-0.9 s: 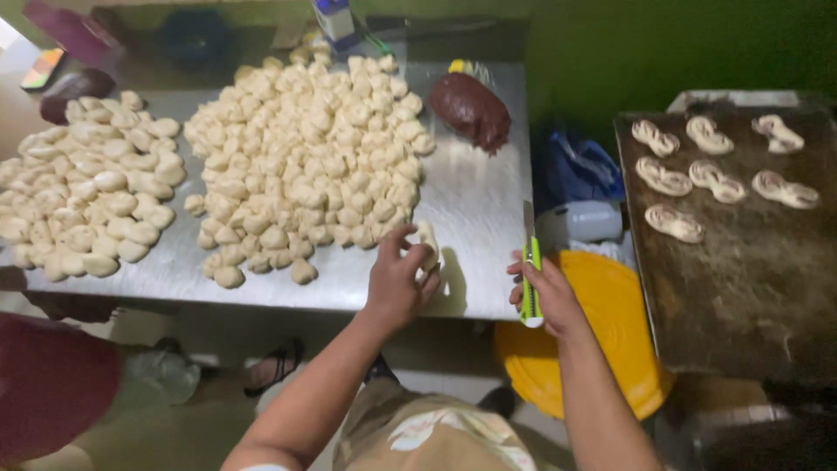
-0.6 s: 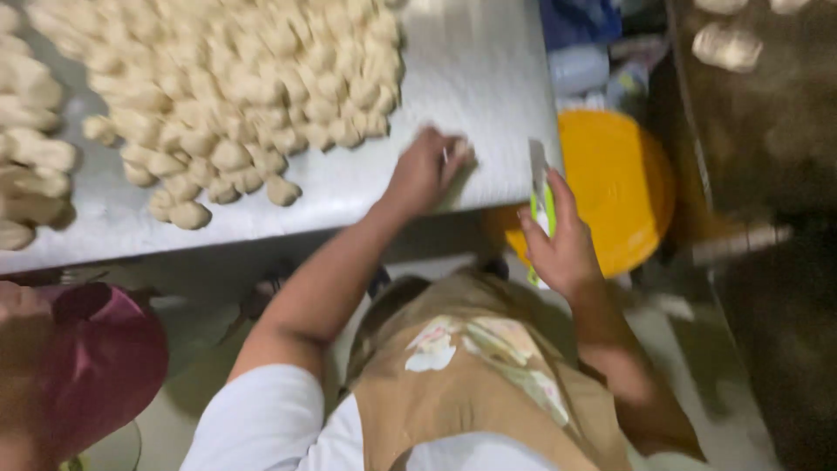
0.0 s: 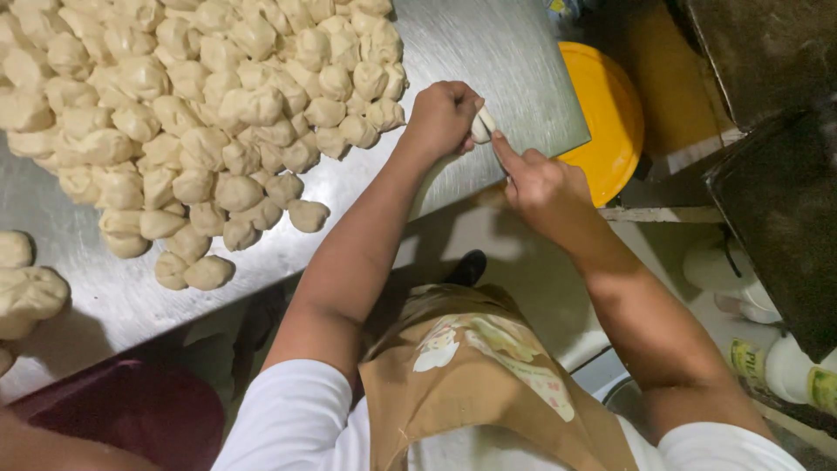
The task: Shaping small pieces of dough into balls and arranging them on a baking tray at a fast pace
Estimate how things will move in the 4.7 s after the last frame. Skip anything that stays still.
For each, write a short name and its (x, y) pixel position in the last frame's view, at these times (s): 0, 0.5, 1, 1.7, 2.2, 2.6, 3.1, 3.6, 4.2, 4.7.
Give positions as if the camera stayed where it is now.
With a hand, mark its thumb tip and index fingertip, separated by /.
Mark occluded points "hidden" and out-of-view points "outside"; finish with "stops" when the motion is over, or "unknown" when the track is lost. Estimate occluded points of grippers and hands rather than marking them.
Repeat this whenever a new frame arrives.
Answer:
green utility knife: (502, 147) (627, 191) (623, 138) outside outside stops
piece of dough: (481, 126) (533, 60) outside outside outside outside outside outside outside hidden
piece of dough: hidden hidden hidden hidden (382, 68) (480, 126) (463, 126) (461, 119) (463, 135) (456, 134)
left hand: (478, 96)/(480, 109) (551, 70)/(553, 51) outside outside (364, 34)/(359, 43) (486, 133)/(469, 105) (495, 172)/(472, 137) (456, 134)/(444, 122) (462, 172)/(438, 134) (472, 220)/(459, 165)
right hand: (519, 179)/(499, 134) (615, 198)/(618, 156) (612, 153)/(612, 131) outside outside outside (464, 47)/(460, 45) (463, 138)/(452, 93) (482, 159)/(489, 97) (461, 192)/(473, 148)

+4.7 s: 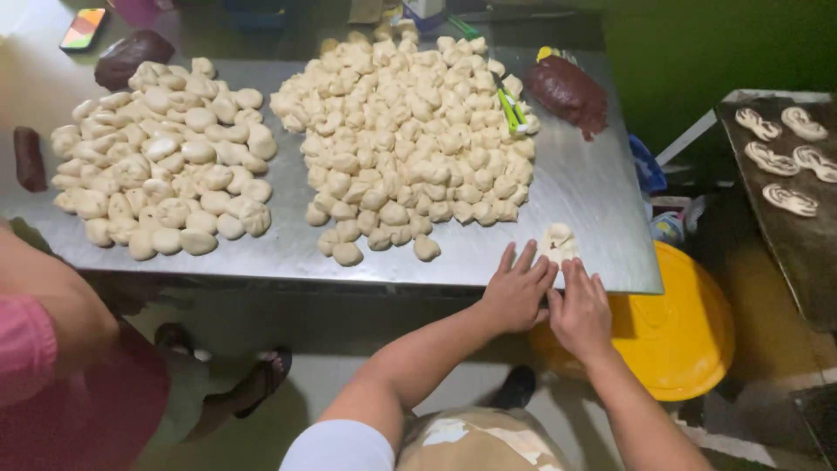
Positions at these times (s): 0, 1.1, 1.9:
piece of dough: (560, 246) (564, 225) (561, 257)
left hand: (551, 317)/(554, 270) (564, 308)/(578, 270) (555, 243)/(542, 228)
right hand: (549, 290)/(569, 260) (549, 155)/(576, 122) (566, 247)/(573, 239)

